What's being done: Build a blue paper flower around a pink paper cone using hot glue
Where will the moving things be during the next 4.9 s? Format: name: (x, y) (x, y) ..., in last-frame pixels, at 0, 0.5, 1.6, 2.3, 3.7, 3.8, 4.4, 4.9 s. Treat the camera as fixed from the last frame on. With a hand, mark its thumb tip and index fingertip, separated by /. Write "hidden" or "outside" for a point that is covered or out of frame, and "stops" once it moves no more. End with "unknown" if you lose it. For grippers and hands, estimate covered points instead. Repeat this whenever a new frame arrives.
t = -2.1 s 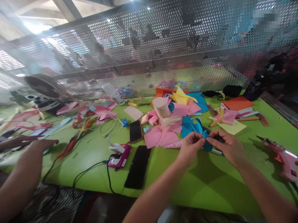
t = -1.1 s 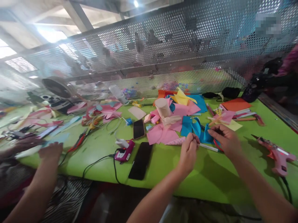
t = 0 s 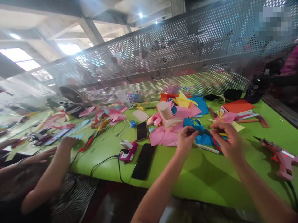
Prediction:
blue paper flower: (207, 135) (201, 138) (200, 135) (201, 133) (197, 133) (197, 133) (198, 135) (206, 133)
pink paper cone: (173, 144) (173, 144) (173, 144) (173, 144) (173, 144) (173, 144) (173, 144) (178, 140)
left hand: (202, 131)/(195, 132) (201, 136)/(196, 135) (199, 135)/(200, 133) (199, 134)/(201, 133) (199, 135)/(197, 135) (199, 135)/(198, 134) (201, 138)/(198, 136) (185, 141)/(183, 130)
right hand: (211, 131)/(210, 128) (201, 138)/(200, 133) (201, 139)/(203, 133) (203, 136)/(205, 133) (200, 139)/(202, 136) (201, 138)/(203, 137) (198, 142)/(200, 139) (204, 136)/(207, 134)

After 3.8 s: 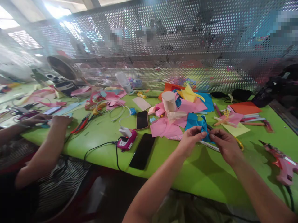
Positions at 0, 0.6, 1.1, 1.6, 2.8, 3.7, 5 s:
blue paper flower: (205, 130) (206, 133) (214, 131) (218, 131) (217, 133) (215, 137) (211, 138)
pink paper cone: (175, 138) (175, 138) (182, 134) (193, 134) (206, 137) (204, 139) (202, 142)
left hand: (209, 133)/(205, 131) (211, 136)/(205, 133) (190, 137)/(188, 125) (195, 141)/(194, 133) (213, 142)/(210, 139) (212, 142)/(210, 143) (217, 150)/(211, 144)
right hand: (209, 136)/(210, 135) (206, 139)/(206, 137) (213, 134)/(214, 132) (218, 134)/(218, 132) (214, 139)/(215, 139) (216, 137)/(213, 133) (213, 138)/(209, 132)

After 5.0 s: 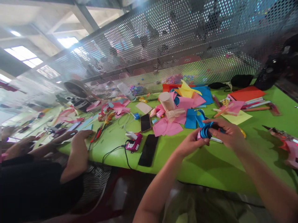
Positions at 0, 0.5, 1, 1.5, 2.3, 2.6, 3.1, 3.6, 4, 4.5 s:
left hand: (211, 140)/(209, 136) (210, 138)/(206, 136) (211, 137)/(207, 134) (211, 137)/(207, 135) (214, 146)/(208, 133) (214, 154)/(209, 137) (215, 150)/(207, 142) (214, 140)/(207, 129) (215, 143)/(204, 132) (211, 142)/(203, 133)
right hand: (208, 129)/(204, 124) (206, 129)/(204, 125) (207, 128)/(205, 125) (206, 128)/(205, 125) (206, 128)/(206, 127) (206, 129)/(205, 128) (205, 131)/(203, 129) (203, 132)/(203, 123) (200, 134)/(204, 128) (203, 131)/(203, 126)

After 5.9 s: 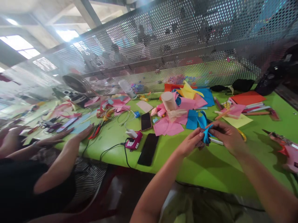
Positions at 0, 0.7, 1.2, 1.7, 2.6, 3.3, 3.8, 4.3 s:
blue paper flower: (207, 135) (207, 135) (205, 131) (206, 132) (207, 128) (205, 126) stops
pink paper cone: (202, 138) (202, 137) (201, 136) (200, 135) (201, 131) (199, 134) stops
left hand: (205, 133)/(205, 137) (207, 136)/(207, 138) (203, 131)/(204, 133) (205, 139)/(208, 134) (202, 130)/(205, 131) (213, 143)/(205, 132) (212, 141)/(205, 131) (208, 137)/(203, 134)
right hand: (208, 130)/(207, 130) (208, 130)/(207, 129) (206, 134)/(205, 127) (207, 133)/(206, 128) (209, 130)/(210, 122) (204, 132)/(208, 135) (206, 133)/(207, 133) (208, 132)/(208, 128)

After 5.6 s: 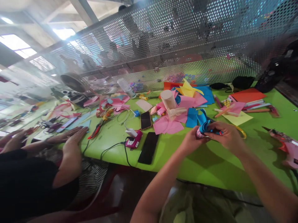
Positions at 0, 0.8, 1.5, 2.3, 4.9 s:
blue paper flower: (205, 127) (205, 127) (204, 125) (202, 125) (199, 148)
left hand: (215, 141)/(206, 132) (213, 138)/(204, 131) (209, 137)/(205, 131) (201, 129)/(200, 132) (201, 153)/(200, 149)
right hand: (204, 132)/(205, 132) (204, 133)/(202, 133) (203, 132)/(204, 133) (202, 134)/(203, 124) unknown

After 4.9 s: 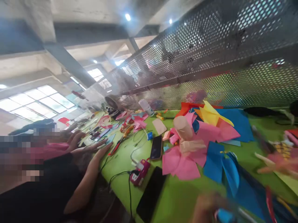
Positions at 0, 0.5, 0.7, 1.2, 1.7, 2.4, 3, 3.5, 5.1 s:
blue paper flower: (225, 216) (224, 196) (223, 185) (228, 200) (238, 209) (236, 209) (231, 204) (237, 208) outside
pink paper cone: hidden hidden hidden hidden (227, 215) (222, 214) (220, 211) (226, 212) (228, 215)

